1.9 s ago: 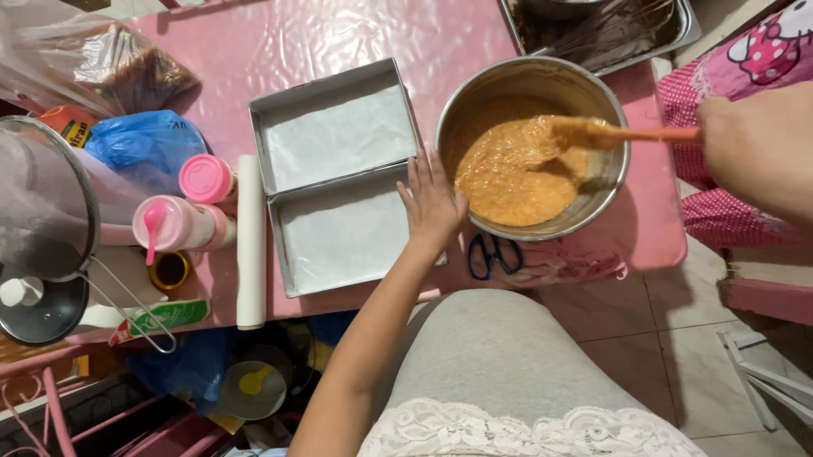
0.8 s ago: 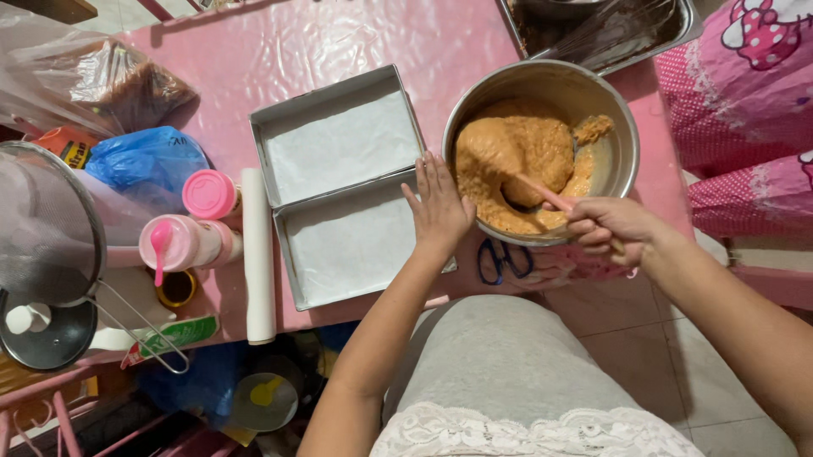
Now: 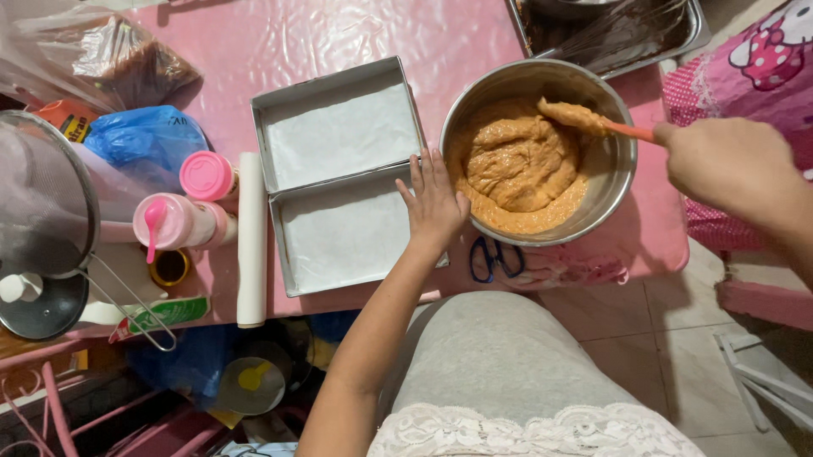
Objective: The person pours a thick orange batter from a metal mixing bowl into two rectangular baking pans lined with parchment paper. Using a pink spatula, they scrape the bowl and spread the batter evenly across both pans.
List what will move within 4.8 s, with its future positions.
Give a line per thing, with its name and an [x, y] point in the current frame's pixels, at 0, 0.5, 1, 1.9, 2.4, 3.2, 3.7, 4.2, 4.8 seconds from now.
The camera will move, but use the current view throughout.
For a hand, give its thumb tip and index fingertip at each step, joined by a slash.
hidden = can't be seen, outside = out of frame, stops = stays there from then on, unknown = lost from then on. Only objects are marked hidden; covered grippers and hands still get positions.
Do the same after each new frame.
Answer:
metal mixing bowl: [539, 151] [539, 151] [539, 151] [539, 151] [539, 151] [540, 151] [529, 159] [405, 255] [305, 300]
pink spatula: [616, 127] [554, 194] [614, 166] [533, 229] [597, 182] [629, 153] [616, 150] [502, 233] [406, 259]
left hand: [460, 198]/[434, 150] [459, 198]/[432, 152] [458, 197]/[433, 150] [464, 199]/[449, 146] [467, 199]/[444, 146] [453, 188]/[451, 194] [434, 207]/[426, 218] [320, 304]/[304, 323] [221, 364]/[208, 376]
right hand: [687, 140]/[650, 126] [577, 209]/[581, 214] [678, 169]/[677, 166] [563, 246]/[545, 248] [652, 209]/[639, 205] [646, 133]/[639, 129] [643, 127]/[642, 129] [513, 215]/[510, 225] [402, 241]/[410, 246]

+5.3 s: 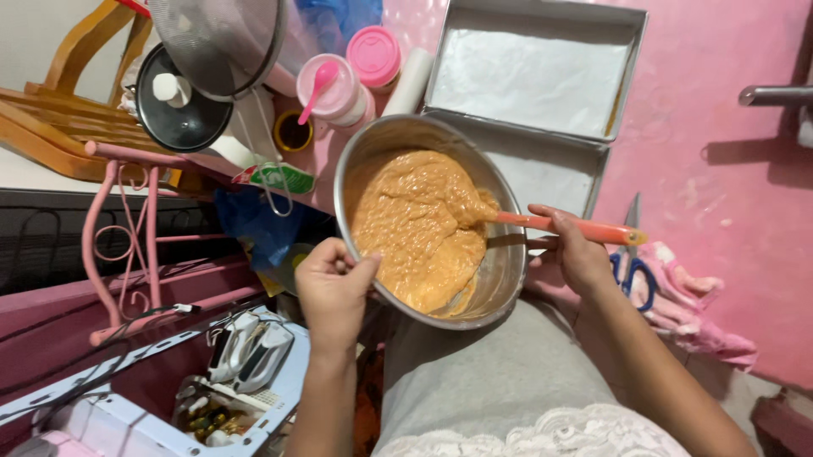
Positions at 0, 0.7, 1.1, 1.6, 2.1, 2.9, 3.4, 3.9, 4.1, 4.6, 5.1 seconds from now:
metal mixing bowl: [431, 222] [430, 223] [444, 218] [448, 218] [451, 217] [429, 213] [452, 208] [465, 186] [469, 194] stops
pink spatula: [540, 222] [525, 221] [577, 205] [521, 268] [514, 263] [541, 223] [518, 244] [531, 208] [532, 216] [529, 237] [524, 227]
left hand: [376, 260]/[363, 270] [381, 259]/[362, 283] [389, 252]/[369, 279] [401, 243]/[385, 268] [404, 253]/[385, 280] [378, 251]/[358, 275] [405, 243]/[393, 257] [422, 211]/[399, 230] [425, 211]/[401, 228] [428, 203]/[406, 220] [422, 208]/[397, 224]
right hand: [553, 221]/[528, 212] [556, 235]/[571, 233] [638, 229]/[644, 220] [583, 294]/[563, 269] [548, 284]/[542, 262] [600, 258]/[581, 237] [564, 261]/[551, 249] [574, 230]/[564, 218] [578, 243]/[565, 229] [580, 260]/[563, 247] [575, 248]/[562, 234]

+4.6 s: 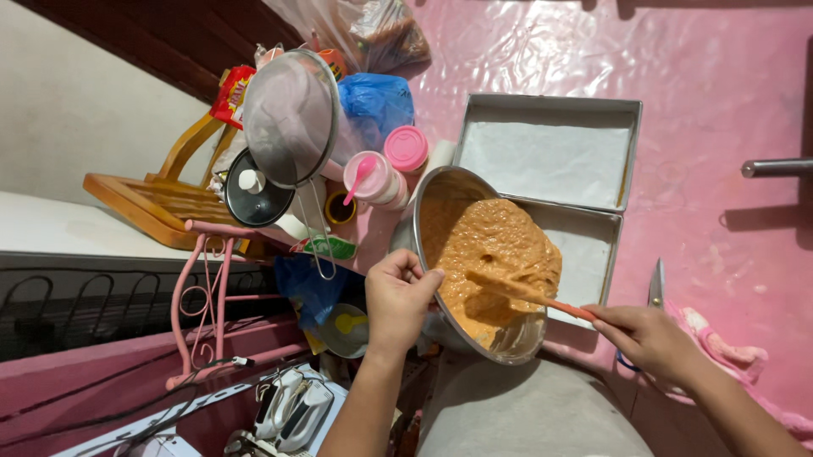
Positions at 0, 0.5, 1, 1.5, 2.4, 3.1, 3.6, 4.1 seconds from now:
metal mixing bowl: [474, 264] [472, 266] [455, 265] [444, 279] [441, 285] [449, 258] [454, 232] [453, 157]
pink spatula: [546, 301] [544, 291] [570, 264] [551, 252] [580, 299] [599, 273] [611, 285] [581, 235]
left hand: [439, 271]/[419, 286] [435, 275]/[413, 289] [419, 281]/[400, 296] [400, 298]/[387, 312] [388, 294]/[377, 318] [398, 269]/[388, 290] [393, 249]/[383, 262] [396, 161]/[385, 170]
right hand: [597, 324]/[581, 311] [596, 312]/[582, 298] [616, 289]/[607, 279] [582, 273]/[566, 278] [624, 321]/[645, 347] [637, 299]/[632, 319] [659, 322]/[654, 336] [615, 274]/[597, 264]

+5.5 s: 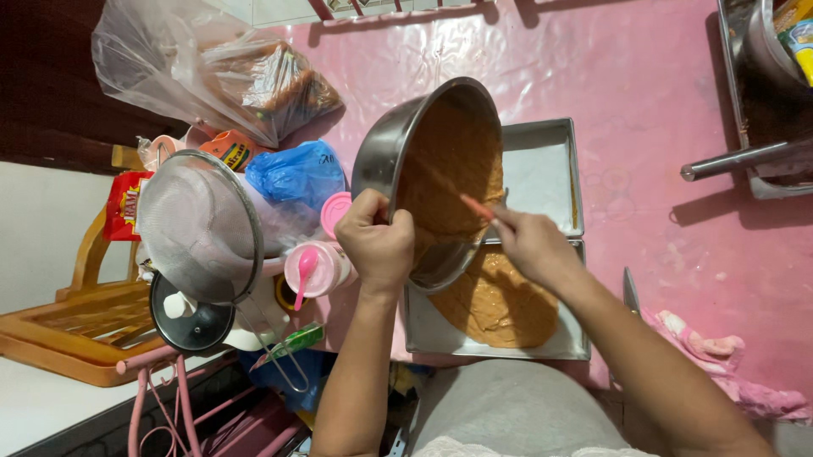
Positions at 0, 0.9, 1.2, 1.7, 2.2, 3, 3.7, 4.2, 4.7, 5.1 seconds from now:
metal mixing bowl: [429, 182] [461, 176] [461, 178] [440, 160] [442, 172] [431, 167] [420, 174] [433, 171] [439, 154] [448, 151]
pink spatula: [470, 202] [541, 121] [548, 166] [588, 113] [523, 91] [557, 102] [538, 155] [534, 96] [534, 169] [567, 168]
left hand: [392, 218]/[387, 223] [408, 207]/[396, 218] [403, 206]/[393, 219] [390, 198]/[381, 213] [394, 223]/[384, 237] [380, 225]/[373, 239] [374, 228]/[370, 244] [380, 230]/[372, 257] [381, 224]/[373, 252] [381, 222]/[372, 249]
right hand: [488, 232]/[481, 217] [583, 133]/[574, 125] [596, 175]/[612, 177] [664, 101]/[681, 98] [552, 94]/[557, 83] [649, 95]/[651, 95] [594, 166]/[597, 163] [606, 108]/[623, 103] [587, 176]/[582, 169] [632, 169]/[628, 158]

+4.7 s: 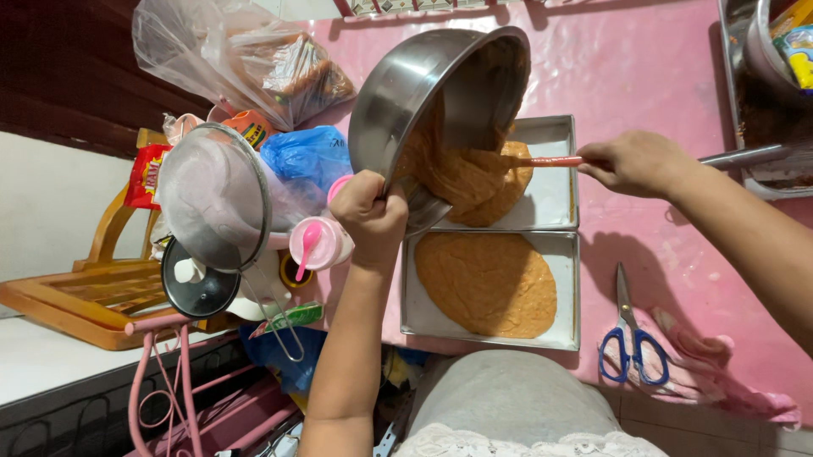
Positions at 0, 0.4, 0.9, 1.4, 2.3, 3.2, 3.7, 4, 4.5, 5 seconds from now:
metal mixing bowl: [438, 127] [446, 124] [450, 113] [452, 114] [458, 103] [454, 104] [444, 104] [444, 108] [413, 119] [402, 133]
pink spatula: [533, 161] [565, 161] [568, 143] [542, 114] [564, 177] [501, 174] [556, 113] [531, 169] [559, 174] [579, 172]
left hand: [381, 190]/[371, 213] [381, 189]/[371, 211] [382, 181]/[373, 212] [393, 173]/[385, 203] [383, 176]/[373, 196] [370, 171]/[366, 193] [376, 175]/[369, 197] [378, 179]/[375, 199] [355, 190]/[351, 211] [345, 198]/[339, 221]
right hand: [583, 169]/[580, 164] [627, 164]/[624, 154] [623, 164]/[620, 152] [584, 135]/[579, 130] [625, 179]/[617, 173] [549, 181]/[539, 173] [617, 132]/[611, 114] [581, 182]/[571, 174] [615, 189]/[617, 183] [632, 201]/[633, 191]

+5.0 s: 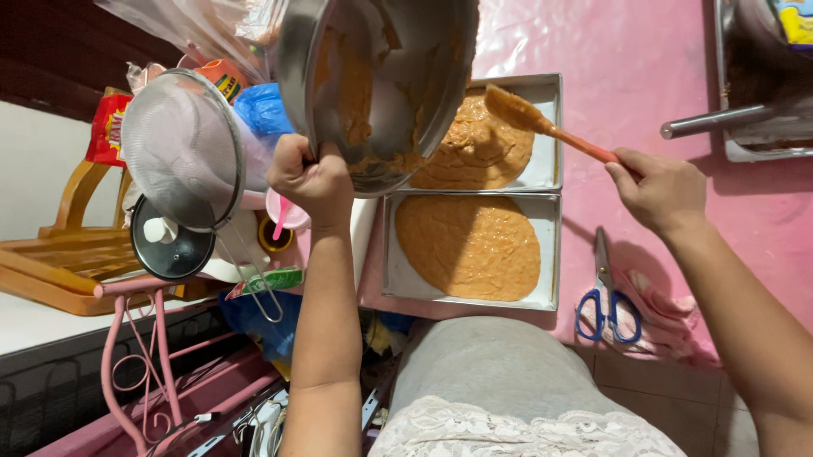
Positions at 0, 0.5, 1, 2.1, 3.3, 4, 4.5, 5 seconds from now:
metal mixing bowl: [379, 79] [371, 119] [373, 164] [414, 216] [402, 224] [415, 230] [396, 226] [380, 228]
pink spatula: [561, 135] [563, 149] [580, 172] [508, 235] [561, 254] [500, 233] [540, 245] [579, 232]
left hand: [318, 149]/[311, 172] [314, 194]/[303, 213] [304, 243]/[292, 256] [327, 232]/[319, 234] [331, 268]/[315, 286] [337, 273]/[324, 279] [325, 271]/[313, 274] [303, 267]/[287, 282]
right hand: [612, 164]/[614, 154] [602, 188]/[595, 194] [619, 215]/[611, 207] [547, 268]/[563, 263] [615, 281]/[612, 269] [548, 251]/[549, 269] [590, 270]/[590, 284] [634, 274]/[627, 277]

